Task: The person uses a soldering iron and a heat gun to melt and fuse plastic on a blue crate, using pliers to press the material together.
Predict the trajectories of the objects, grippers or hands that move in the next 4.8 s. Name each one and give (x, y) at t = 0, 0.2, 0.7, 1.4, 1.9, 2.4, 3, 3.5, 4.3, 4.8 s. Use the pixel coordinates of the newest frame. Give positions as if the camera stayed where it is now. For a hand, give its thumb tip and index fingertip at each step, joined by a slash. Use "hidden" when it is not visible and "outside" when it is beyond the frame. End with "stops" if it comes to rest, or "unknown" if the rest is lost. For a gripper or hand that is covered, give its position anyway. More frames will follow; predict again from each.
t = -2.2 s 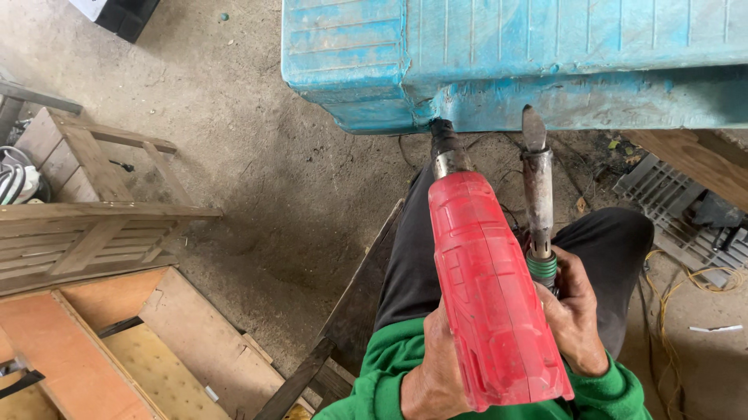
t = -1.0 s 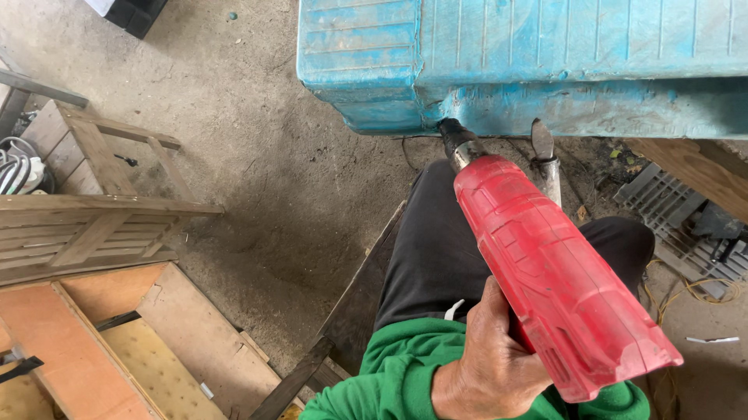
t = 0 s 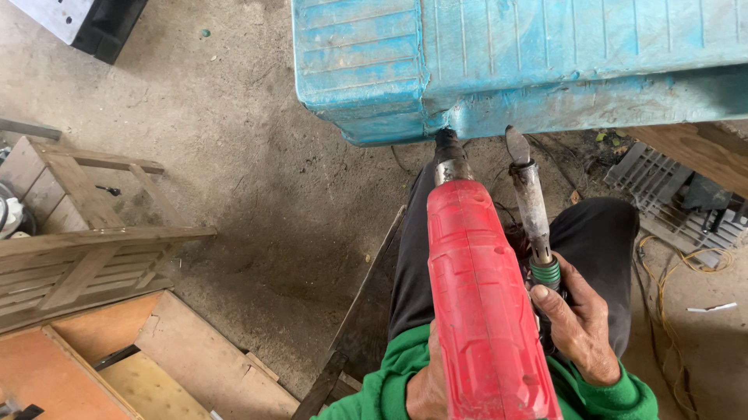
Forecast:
red heat gun: (477, 286) (475, 285) (460, 285) (449, 282) (452, 284) stops
soldering iron with green grip: (540, 245) (536, 245) (523, 244) (523, 218) (529, 218) (546, 217) (562, 221) (558, 214) (552, 213) (550, 212)
left hand: (472, 304)/(511, 304) (460, 306)/(507, 307) (453, 304)/(498, 313) (449, 303)/(494, 320) (446, 300)/(489, 322) stops
right hand: (539, 289)/(539, 256) (535, 290)/(537, 257) (525, 284)/(538, 244) (528, 254)/(547, 212) (535, 252)/(552, 208) (563, 264)/(573, 203) (581, 267)/(590, 212) (577, 258)/(585, 202) (568, 252)/(583, 195) (570, 255)/(582, 197)

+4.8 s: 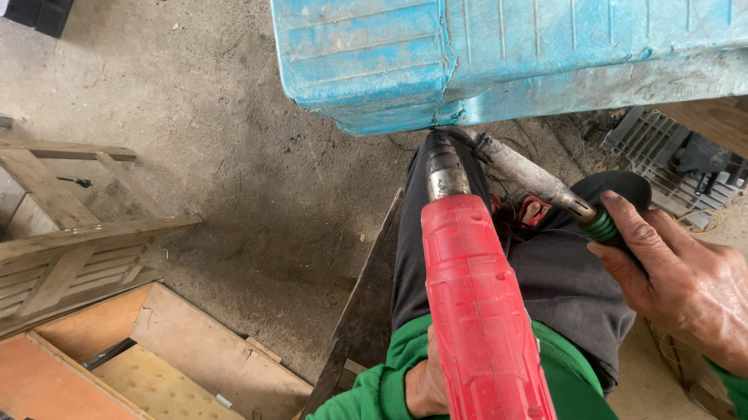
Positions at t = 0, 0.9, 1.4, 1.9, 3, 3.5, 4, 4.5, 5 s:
red heat gun: (472, 289) (486, 297) (486, 298) (489, 298) (448, 297) stops
soldering iron with green grip: (576, 208) (620, 171) (633, 170) (612, 191) (538, 237) (543, 243) (543, 249) (539, 253) (527, 256)
left hand: (464, 306)/(508, 332) (534, 373)/(538, 345) (537, 375)/(543, 348) (531, 366)/(539, 338) (500, 386)/(504, 356) (496, 387)/(502, 358) (497, 388)/(505, 358) (494, 386)/(501, 355) (490, 386)/(499, 354)
right hand: (598, 255)/(615, 192) (673, 210)/(663, 159) (676, 202)/(665, 153) (650, 232)/(645, 184) (571, 270)/(539, 238) (582, 273)/(538, 254) (579, 278)/(540, 257) (577, 285)/(531, 261) (557, 292)/(521, 262)

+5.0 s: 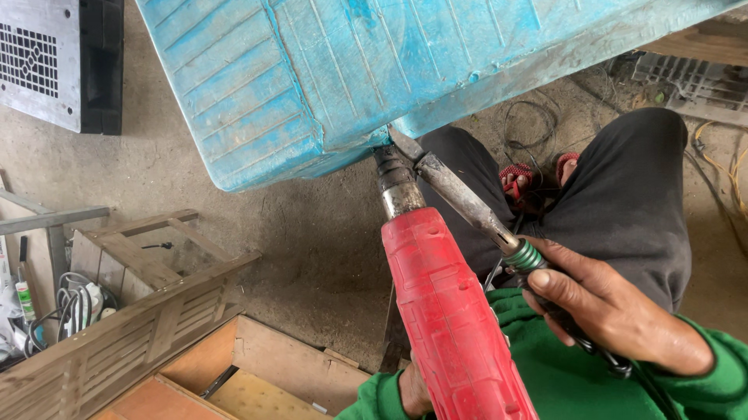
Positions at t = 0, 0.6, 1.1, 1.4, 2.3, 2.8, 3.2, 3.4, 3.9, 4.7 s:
red heat gun: (442, 296) (441, 297) (429, 304) (431, 304) (430, 306) (430, 308) (426, 308) (425, 307) (431, 304) (371, 323)
soldering iron with green grip: (507, 240) (501, 251) (483, 259) (486, 245) (537, 225) (547, 201) (565, 193) (554, 191) (573, 167) (502, 250)
left hand: (503, 374)/(503, 343) (499, 370)/(497, 338) (480, 360)/(479, 335) (477, 376)/(477, 342) (475, 390)/(457, 329) (474, 395)/(459, 328) (469, 392)/(450, 324) (468, 393)/(450, 322) (468, 390)/(441, 314) (462, 338)/(453, 305)
right hand: (537, 274)/(509, 246) (534, 280)/(493, 260) (501, 293)/(480, 253) (498, 284)/(495, 232) (563, 267)/(567, 204) (577, 242)/(574, 177) (589, 231)/(590, 175) (589, 234)/(583, 173) (612, 203)/(610, 140) (523, 290)/(504, 246)

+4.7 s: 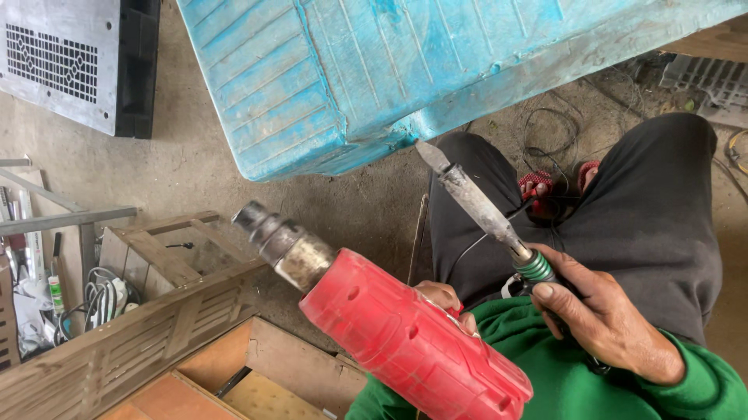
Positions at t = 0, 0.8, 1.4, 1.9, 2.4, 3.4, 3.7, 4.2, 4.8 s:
red heat gun: (386, 320) (401, 316) (487, 273) (493, 265) (497, 272) (491, 276) (490, 277) (490, 278) (482, 265)
soldering iron with green grip: (519, 250) (525, 241) (563, 238) (565, 224) (553, 222) (557, 223) (554, 220) (552, 218) (546, 217)
left hand: (476, 337)/(468, 303) (479, 319)/(466, 288) (532, 305)/(506, 272) (534, 291)/(508, 268) (563, 305)/(522, 278) (549, 316)/(525, 293) (550, 316)/(528, 295) (531, 317)/(516, 286) (470, 286)/(522, 281)
right hand: (540, 289)/(521, 246) (559, 271)/(529, 248) (577, 280)/(563, 241) (564, 268)/(556, 246) (557, 264)/(549, 242) (556, 261)/(549, 241) (555, 260)/(548, 240) (551, 256)/(543, 236) (548, 256)/(540, 236)

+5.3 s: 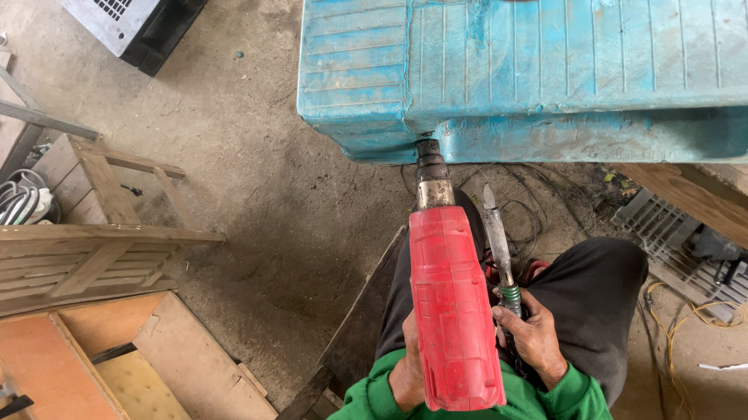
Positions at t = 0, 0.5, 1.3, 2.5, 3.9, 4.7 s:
red heat gun: (451, 282) (454, 285) (452, 292) (464, 286) (458, 286) (424, 291)
soldering iron with green grip: (505, 276) (505, 277) (506, 278) (507, 279) (506, 278) (526, 255)
left hand: (436, 300)/(473, 302) (441, 300)/(482, 311) (441, 306)/(484, 315) (499, 337)/(488, 306) (465, 319)/(484, 309) (435, 347)/(435, 306)
right hand: (495, 309)/(495, 292) (496, 310)/(495, 293) (497, 310)/(497, 294) (502, 310)/(500, 293) (500, 311)/(499, 294) (522, 293)/(542, 252)

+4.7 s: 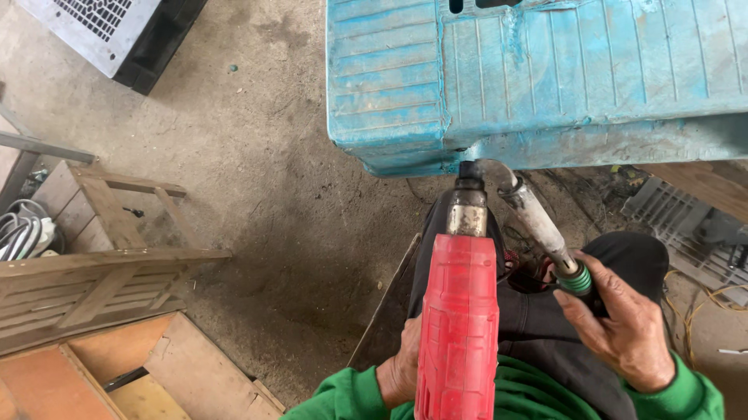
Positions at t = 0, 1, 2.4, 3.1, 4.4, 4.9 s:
red heat gun: (460, 301) (429, 298) (431, 300) (427, 301) hidden hidden
soldering iron with green grip: (563, 259) (554, 231) (546, 236) (559, 233) (561, 225) (524, 279)
left hand: (477, 359)/(474, 317) (443, 366)/(444, 328) (441, 363)/(441, 318) (438, 365)/(437, 324) unknown
right hand: (561, 297)/(580, 255) (558, 259)/(577, 216) (555, 269)/(570, 221) (566, 259)/(585, 215) (564, 254)/(582, 209) (546, 316)/(515, 286)

